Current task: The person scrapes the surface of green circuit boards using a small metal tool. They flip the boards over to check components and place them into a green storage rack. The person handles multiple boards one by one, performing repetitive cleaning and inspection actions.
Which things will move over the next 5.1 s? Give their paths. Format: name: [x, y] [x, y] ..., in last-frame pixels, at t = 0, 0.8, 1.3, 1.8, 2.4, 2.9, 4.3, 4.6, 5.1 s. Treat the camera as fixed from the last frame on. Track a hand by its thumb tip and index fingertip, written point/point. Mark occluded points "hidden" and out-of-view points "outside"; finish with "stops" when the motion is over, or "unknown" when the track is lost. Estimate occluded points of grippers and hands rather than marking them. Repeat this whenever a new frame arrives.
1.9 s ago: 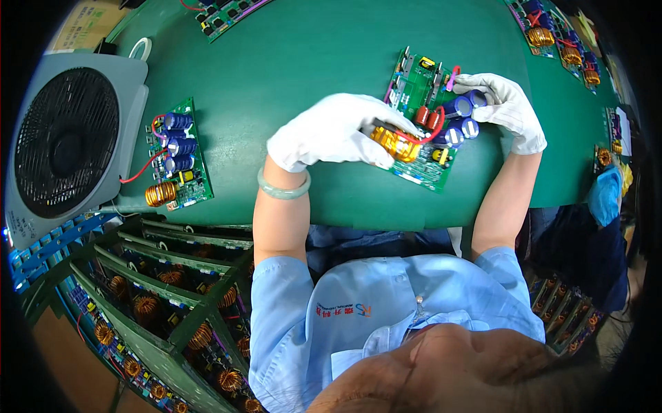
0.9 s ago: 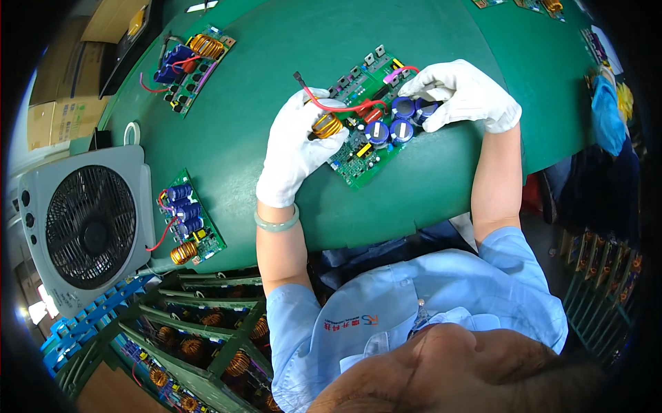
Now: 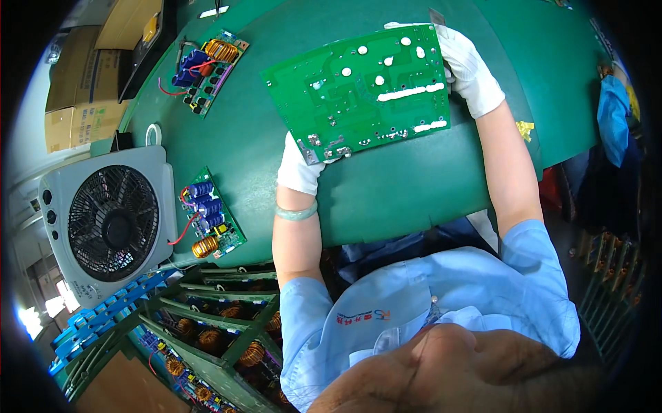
left hand: [304, 108]/[325, 101] [302, 107]/[323, 101] [302, 109]/[326, 105] [310, 107]/[340, 113] [311, 104]/[343, 107] [310, 107]/[338, 106] [300, 103]/[330, 99] [301, 106]/[329, 104] [304, 109]/[333, 108]
right hand: [425, 30]/[417, 39] [422, 32]/[411, 30] [424, 30]/[419, 40] [432, 35]/[419, 30] [432, 34]/[421, 34] [432, 39]/[418, 28] [419, 30]/[403, 33] [420, 32]/[407, 37] [424, 34]/[409, 32]

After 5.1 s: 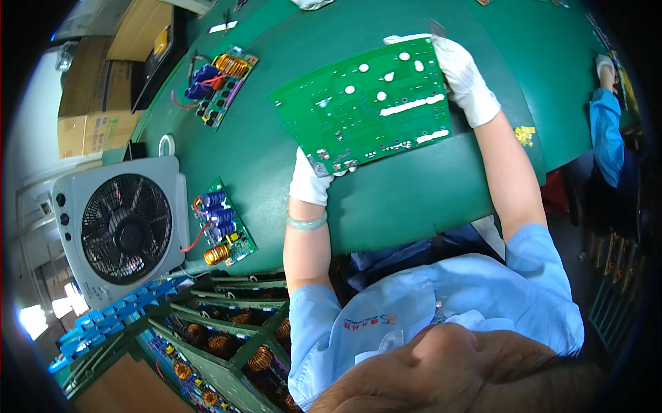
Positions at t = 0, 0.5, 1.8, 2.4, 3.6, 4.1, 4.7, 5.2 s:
green circuit board with copper coil and blue capacitors: [364, 105] [370, 109] [307, 100] [348, 90] [384, 142] [386, 140] [386, 135] [385, 133]
small flat metal scraper: [438, 30] [444, 30] [435, 31] [430, 43] hidden hidden hidden hidden
left hand: [312, 123]/[340, 121] [320, 120]/[340, 110] [287, 124]/[276, 126] [395, 144]/[392, 125] [368, 145]/[344, 104] [361, 131]/[347, 102] [351, 150]/[341, 103] [322, 135]/[318, 97]
right hand: [423, 46]/[409, 44] [433, 44]/[417, 38] [416, 41]/[404, 45] [406, 59]/[397, 51] [429, 143]/[409, 95] [431, 140]/[408, 95] [433, 133]/[407, 93] [438, 131]/[409, 90]

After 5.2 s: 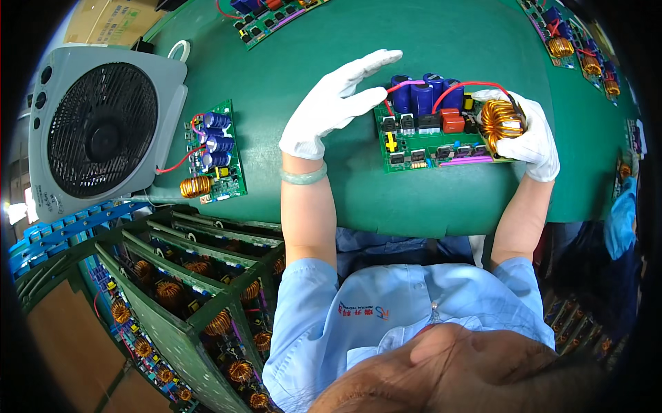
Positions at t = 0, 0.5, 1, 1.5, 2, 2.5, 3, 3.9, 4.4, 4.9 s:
green circuit board with copper coil and blue capacitors: [445, 124] [444, 125] [449, 106] [433, 87] [435, 88] [434, 86] [441, 88] [446, 85] [432, 87] [417, 77]
left hand: [388, 97]/[392, 59] [391, 108]/[394, 64] [408, 139]/[410, 60] [402, 122]/[399, 55] [411, 133]/[414, 51] [412, 127]/[409, 52] [429, 118]/[430, 53] [442, 117]/[432, 51] [372, 68]/[368, 56] [483, 115]/[468, 92]
right hand: [497, 146]/[482, 98] [497, 147]/[481, 99] [486, 124]/[485, 84] [463, 129]/[472, 81] [464, 134]/[469, 85] [464, 134]/[467, 81] [461, 131]/[466, 82] [459, 130]/[461, 81] [481, 129]/[472, 89] [500, 60]/[497, 48]

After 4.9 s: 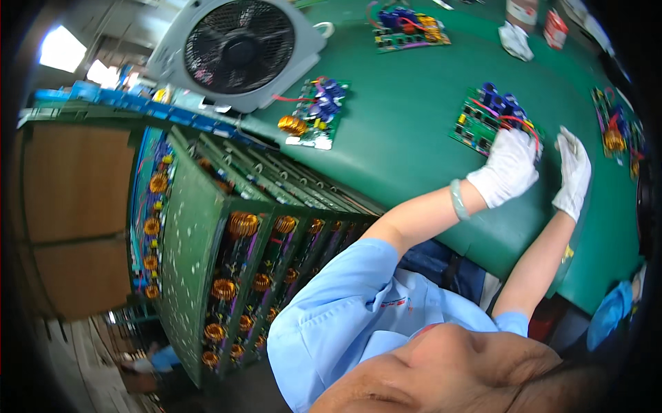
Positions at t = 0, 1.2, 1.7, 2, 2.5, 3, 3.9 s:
green circuit board with copper coil and blue capacitors: [494, 124] [462, 151] [268, 180] [149, 284] [150, 282] [144, 274] [167, 327]
left hand: [533, 173]/[527, 150] [437, 165]/[432, 141] [275, 217]/[241, 207] [177, 289]/[161, 297] [175, 286]/[156, 290] [173, 299]/[161, 302] [182, 336]/[171, 340]
right hand: [563, 137]/[564, 128] [539, 130]/[539, 123] [530, 128]/[530, 120] [525, 130]/[526, 125] [533, 132]/[537, 134] [528, 134]/[535, 135] [516, 124]/[519, 118]

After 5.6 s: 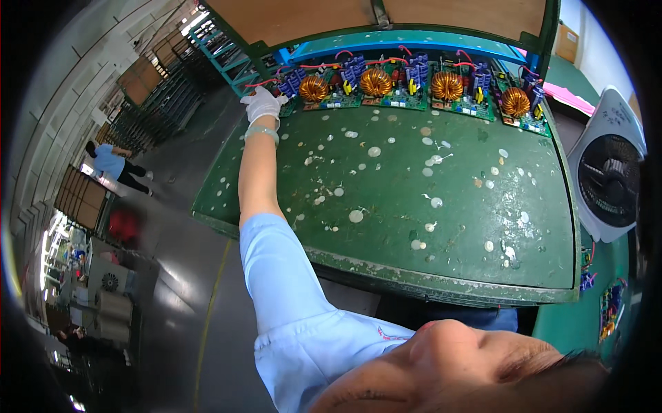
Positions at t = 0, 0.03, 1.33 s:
green circuit board with copper coil and blue capacitors: [281, 91] [285, 88] [546, 281]
left hand: [288, 99]/[257, 88] [290, 97]/[258, 86] [568, 307]/[577, 302]
right hand: [560, 372]/[566, 365] [560, 373]/[566, 367] outside

